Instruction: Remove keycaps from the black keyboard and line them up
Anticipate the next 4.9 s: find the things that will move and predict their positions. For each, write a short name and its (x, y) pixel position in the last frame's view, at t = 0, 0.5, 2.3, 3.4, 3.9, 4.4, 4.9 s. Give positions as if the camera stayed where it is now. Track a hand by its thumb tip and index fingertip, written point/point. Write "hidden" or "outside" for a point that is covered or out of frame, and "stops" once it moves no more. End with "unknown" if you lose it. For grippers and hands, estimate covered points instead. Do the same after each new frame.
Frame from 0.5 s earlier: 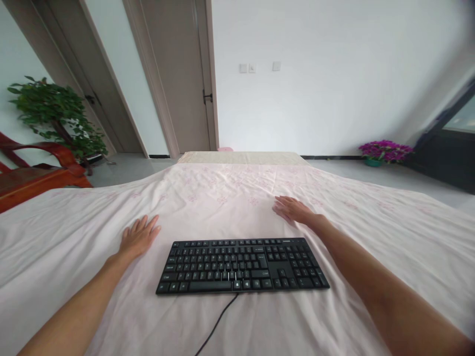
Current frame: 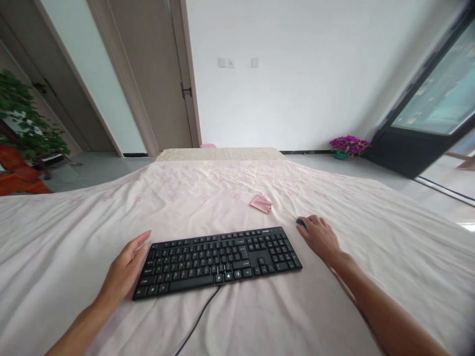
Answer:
wire keycap puller with black handle: (301, 222) hidden hidden (162, 218) (153, 227) (139, 232) (145, 236)
left hand: (147, 246)/(149, 234) (147, 255)/(152, 243) unknown
right hand: (300, 226)/(300, 219) (316, 219)/(310, 212) unknown

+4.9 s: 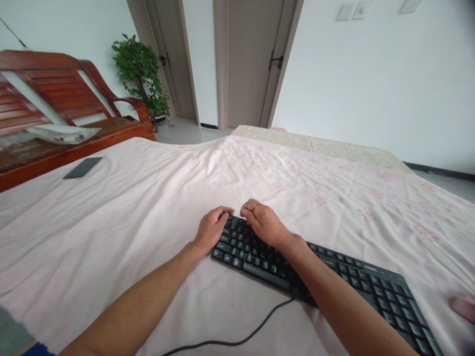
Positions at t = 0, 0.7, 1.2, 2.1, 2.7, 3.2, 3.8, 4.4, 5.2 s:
wire keycap puller with black handle: (243, 214) (247, 212) (252, 208) (234, 205) (236, 207) (231, 205) (228, 202) (224, 199) (242, 196)
left hand: (227, 214)/(234, 210) (228, 208)/(233, 207) (228, 214)/(235, 214) (228, 215)/(234, 208) (229, 216)/(233, 210) (231, 215)/(232, 220) (229, 216)/(221, 221) (226, 215)/(223, 218) (231, 215)/(232, 220)
right hand: (243, 209)/(243, 219) (251, 196)/(241, 211) (266, 184)/(257, 197) (234, 189)/(231, 204) (237, 192)/(234, 208) (230, 185)/(225, 201) (224, 186)/(225, 211) (217, 188)/(223, 212) (242, 177)/(237, 200)

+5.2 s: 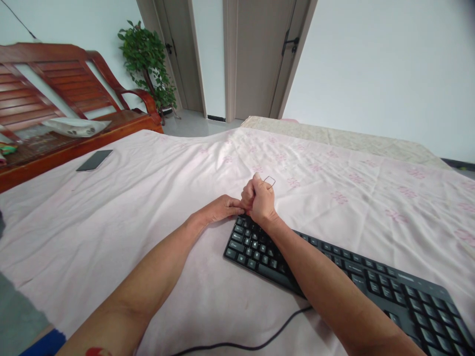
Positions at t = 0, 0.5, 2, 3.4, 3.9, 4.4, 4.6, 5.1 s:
wire keycap puller with black handle: (258, 193) (262, 189) (299, 203) (266, 204) (261, 205) stops
left hand: (245, 213)/(245, 217) (247, 207)/(249, 212) (256, 194)/(261, 188) (256, 211)/(259, 212) (256, 215)/(257, 217) (256, 217)/(254, 221) (256, 217)/(247, 223) (255, 219)/(258, 219)
right hand: (259, 172)/(252, 197) (260, 167)/(256, 193) (320, 182)/(291, 195) (265, 200)/(261, 202) (259, 208)/(252, 208) (260, 212)/(254, 212) (255, 216)/(250, 214) (259, 210)/(251, 208)

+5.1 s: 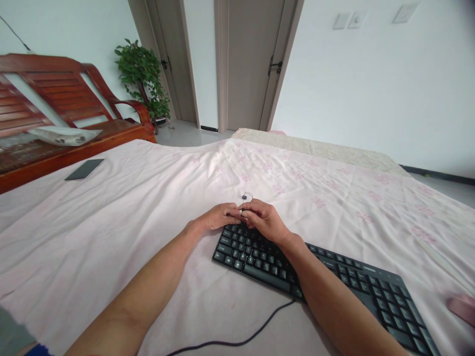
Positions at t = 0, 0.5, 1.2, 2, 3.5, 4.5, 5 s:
wire keycap puller with black handle: (244, 211) (244, 214) (252, 202) (259, 203) (277, 196) (258, 210) (251, 213)
left hand: (241, 223)/(245, 222) (242, 223)/(242, 224) (248, 217)/(252, 221) (252, 217)/(254, 215) (249, 202)/(252, 199) (239, 213)/(245, 213) (242, 218)/(244, 219)
right hand: (244, 212)/(237, 211) (244, 217)/(241, 217) (251, 203)/(246, 207) (259, 203)/(252, 203) (281, 191)/(274, 192) (256, 209)/(253, 211) (250, 217)/(244, 218)

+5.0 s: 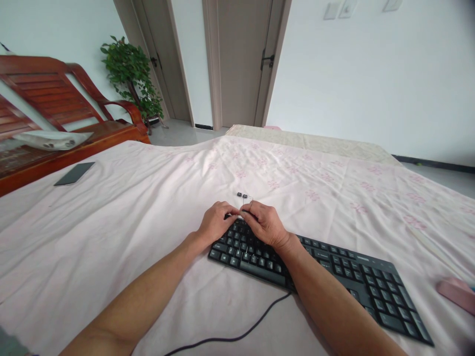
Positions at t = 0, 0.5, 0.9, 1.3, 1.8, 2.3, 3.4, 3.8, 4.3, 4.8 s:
wire keycap puller with black handle: (244, 210) (246, 209) (243, 212) (247, 208) (252, 202) (254, 204) (278, 189) (280, 188) (279, 189) (273, 190)
black keycap: hidden hidden hidden hidden (248, 218) hidden (251, 198) (253, 198) (252, 197) (252, 195)
left hand: (237, 215)/(238, 216) (241, 221)/(246, 220) (243, 221)/(242, 223) (245, 221)/(248, 225) (247, 220)/(252, 215) (248, 219)/(252, 218) (250, 201)/(253, 198) (251, 199)/(254, 197) (249, 200)/(252, 197) (249, 199)/(250, 195)
right hand: (244, 214)/(238, 215) (245, 212)/(241, 214) (243, 214)/(237, 215) (245, 209)/(242, 217) (253, 200)/(247, 206) (253, 204)/(246, 207) (286, 184)/(276, 183) (288, 183)/(278, 183) (285, 184)/(276, 184) (278, 186)/(269, 185)

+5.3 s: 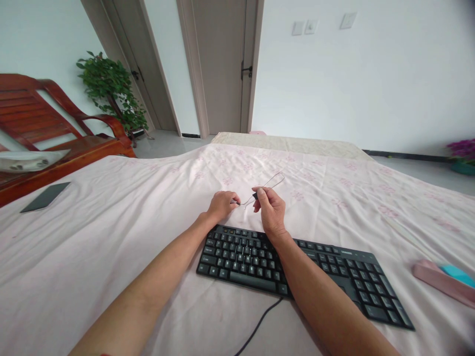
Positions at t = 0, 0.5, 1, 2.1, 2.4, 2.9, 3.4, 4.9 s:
wire keycap puller with black handle: (257, 195) (253, 197) (240, 207) (231, 219) (234, 221) (236, 218) (244, 215) (274, 199)
left hand: (237, 206)/(240, 204) (234, 207)/(236, 199) (226, 222)/(230, 222) (234, 228)/(233, 234) (235, 230)/(235, 233) (237, 231)/(239, 232) (241, 226)/(244, 229) (244, 207)/(250, 204)
right hand: (261, 189)/(253, 190) (254, 192)/(250, 193) (237, 209)/(236, 211) (230, 227)/(229, 230) (234, 223)/(233, 228) (236, 223)/(232, 226) (245, 215)/(241, 219) (282, 192)/(274, 194)

